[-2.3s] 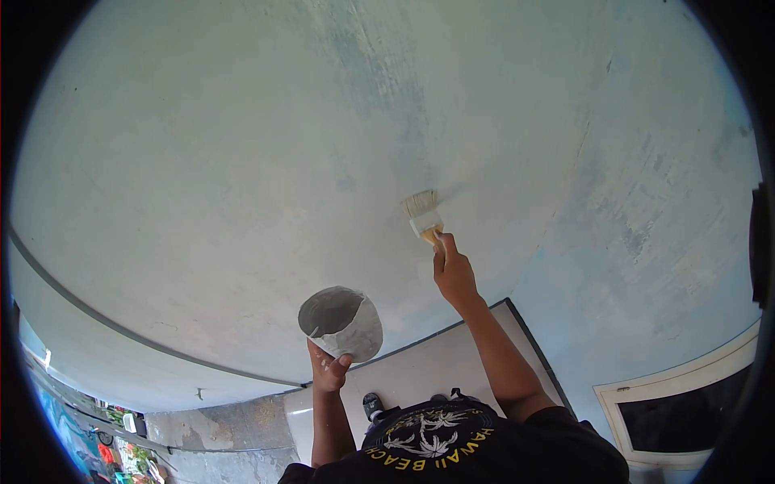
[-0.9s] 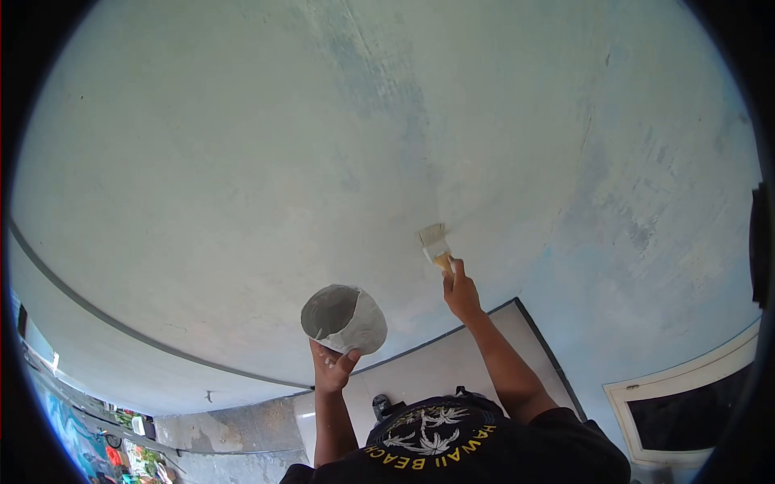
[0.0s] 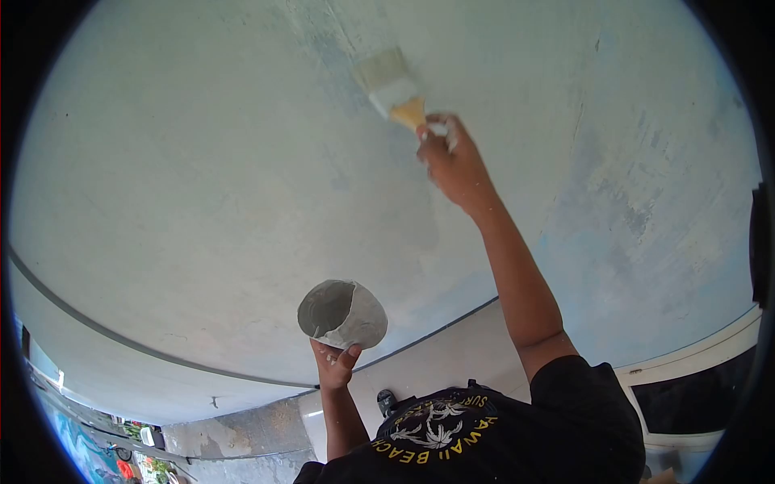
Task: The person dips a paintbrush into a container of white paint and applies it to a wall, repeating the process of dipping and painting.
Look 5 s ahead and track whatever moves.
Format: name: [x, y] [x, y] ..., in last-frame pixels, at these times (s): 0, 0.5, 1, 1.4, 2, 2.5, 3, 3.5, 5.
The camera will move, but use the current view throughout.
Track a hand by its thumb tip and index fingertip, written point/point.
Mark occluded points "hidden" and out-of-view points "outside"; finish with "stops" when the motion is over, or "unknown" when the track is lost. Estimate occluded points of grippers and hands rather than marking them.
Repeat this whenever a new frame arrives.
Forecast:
wooden-handled paintbrush: [400, 99] [437, 271] [436, 150] [415, 168] [456, 326] [443, 176] [435, 272] [427, 219] [447, 295]
right hand: [423, 129]/[425, 130] [442, 285]/[439, 300] [443, 160]/[433, 175] [423, 194]/[417, 209] [453, 327]/[450, 337] [457, 207]/[449, 227] [439, 288]/[440, 304] [443, 242]/[444, 267] [452, 299]/[455, 318]

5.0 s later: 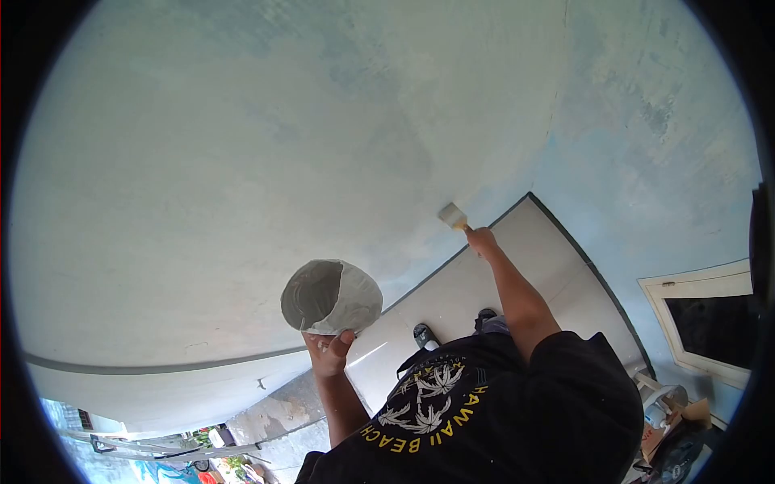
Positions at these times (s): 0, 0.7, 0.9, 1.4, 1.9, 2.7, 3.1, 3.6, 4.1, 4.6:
wooden-handled paintbrush: [457, 220] [434, 206] [458, 235] [414, 160] [452, 212] [430, 185] [463, 237] [449, 222] [434, 178] [456, 251]
cut plastic paint container: [332, 298] [337, 286] [335, 291] [322, 304] [343, 310] [335, 301] [332, 301] [333, 296] [330, 297] [315, 286]
left hand: [344, 334]/[309, 288] [357, 323]/[314, 279] [353, 329]/[315, 287] [338, 339]/[304, 299] [362, 351]/[324, 300] [352, 340]/[315, 294] [349, 337]/[309, 294] [348, 331]/[312, 289] [344, 332]/[309, 288] [323, 323]/[295, 276]
right hand: [464, 224]/[471, 245] [445, 217]/[450, 232] [458, 235]/[465, 253] [427, 177]/[432, 193] [461, 214]/[470, 234] [441, 203]/[438, 208] [465, 236]/[470, 255] [459, 236]/[465, 254] [451, 193]/[446, 209] [459, 248]/[457, 263]

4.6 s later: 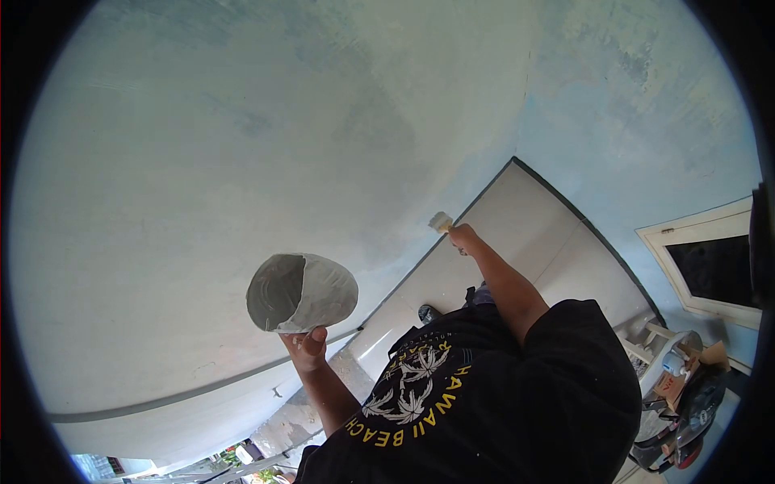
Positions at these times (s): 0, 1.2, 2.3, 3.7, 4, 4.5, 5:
wooden-handled paintbrush: [444, 225] [428, 193] [392, 155] [443, 199] [413, 159] [439, 201] [401, 231]
cut plastic paint container: [302, 293] [320, 301] [320, 305] [320, 305] [320, 309] [337, 331] [333, 403]
left hand: [317, 331]/[280, 285] [337, 340]/[296, 295] [340, 343]/[301, 301] [340, 345]/[298, 305] [341, 345]/[297, 308] [359, 361]/[319, 330] [363, 424]/[320, 400]
right hand: [447, 222]/[448, 237] [441, 200]/[448, 221] [412, 174]/[417, 190] [451, 205]/[463, 223] [433, 176]/[438, 198] [447, 205]/[457, 224] [437, 252]/[437, 249]

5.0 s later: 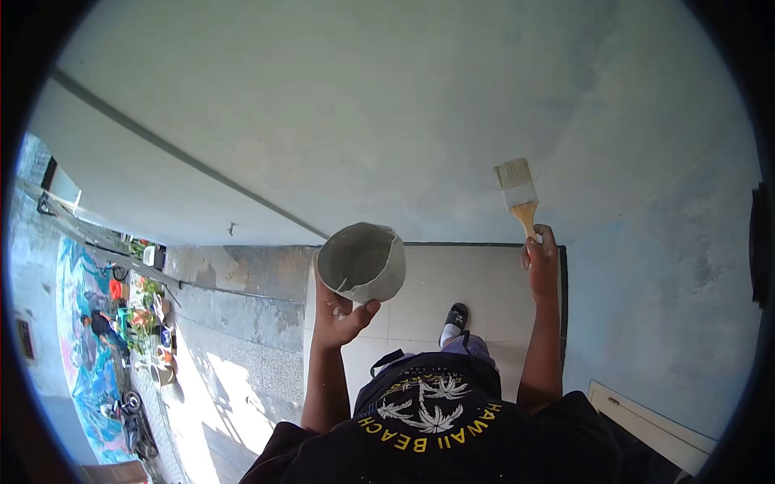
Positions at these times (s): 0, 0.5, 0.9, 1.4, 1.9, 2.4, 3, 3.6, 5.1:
wooden-handled paintbrush: [521, 200] [333, 327] [238, 391] [238, 400] [231, 451] [211, 478] [214, 469] [214, 468] [200, 464]
cut plastic paint container: [361, 263] [260, 395] [245, 434] [243, 436] [234, 426] [242, 432] [246, 441] [247, 443] [232, 441]
left hand: [372, 303]/[346, 251] [281, 418]/[237, 381] [275, 450]/[221, 420] [276, 450]/[219, 423] [261, 439]/[212, 414] [266, 447]/[218, 415] [274, 459]/[223, 422] [278, 458]/[218, 427] [258, 460]/[210, 423]
right hand: [530, 235]/[528, 234] [375, 381]/[374, 354] [270, 427]/[269, 407] [271, 435]/[269, 414] outside outside [227, 478]/[220, 476] [225, 475]/[217, 472] [207, 469]/[198, 468]

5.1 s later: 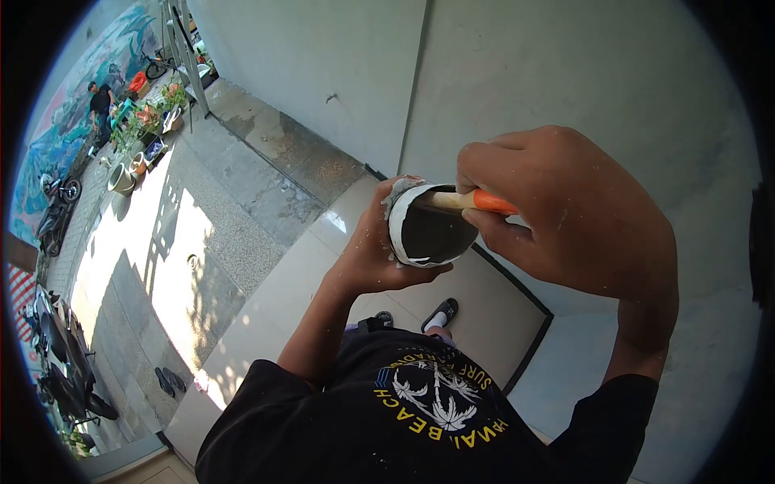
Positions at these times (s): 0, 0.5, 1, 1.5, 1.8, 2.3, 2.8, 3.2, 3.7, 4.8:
wooden-handled paintbrush: [458, 201] [459, 204] [483, 193] [536, 203] [551, 206] [569, 211] [649, 221] [543, 291] [591, 255] [566, 263]
cut plastic paint container: [430, 225] [435, 226] [445, 219] [457, 213] [471, 212] [479, 210] [509, 206] [547, 218] [579, 212] [595, 207]
left hand: [443, 274]/[417, 180] [450, 275]/[428, 178] [457, 268]/[437, 179] [466, 258]/[452, 179] [476, 254]/[466, 183] [477, 248]/[471, 183] [515, 245]/[502, 183] [547, 251]/[547, 203] [581, 237]/[577, 203] [597, 232]/[593, 203]
right hand: [487, 215]/[493, 198] [488, 220]/[492, 202] [518, 208]/[526, 192] [575, 220]/[582, 201] [579, 230]/[586, 215] [599, 239]/[605, 224] [656, 270]/[654, 262] [535, 304]/[532, 299] [587, 263]/[582, 263] [566, 266]/[562, 272]

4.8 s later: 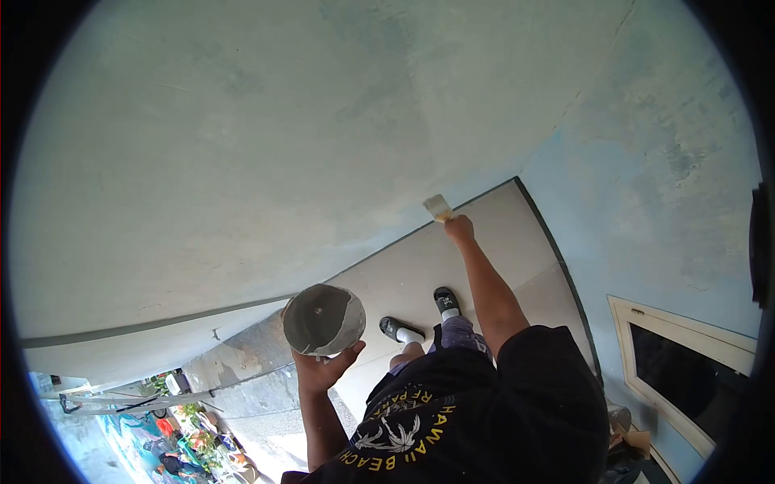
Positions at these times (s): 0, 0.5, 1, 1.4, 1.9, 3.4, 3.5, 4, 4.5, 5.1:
wooden-handled paintbrush: [442, 213] [386, 134] [422, 200] [371, 97] [430, 199] [416, 203] [425, 211] [416, 212] [420, 206] [414, 214]
cut plastic paint container: [323, 321] [319, 326] [315, 342] [313, 339] [317, 342] [304, 343] [306, 343] [300, 339] [299, 338] [310, 326]
left hand: [359, 347]/[319, 308] [355, 349]/[320, 316] [351, 361]/[313, 328] [351, 358]/[311, 322] [354, 365]/[316, 331] [341, 364]/[299, 331] [344, 363]/[303, 330] [336, 357]/[290, 325] [335, 359]/[291, 327] [346, 349]/[303, 310]
right hand: [445, 218]/[450, 224] [405, 168]/[405, 172] [423, 209]/[428, 218] [398, 148]/[396, 172] [432, 211]/[434, 218] [417, 212]/[423, 217] [424, 219]/[427, 230] [420, 222]/[424, 234] [422, 217]/[426, 229] [419, 225]/[423, 235]

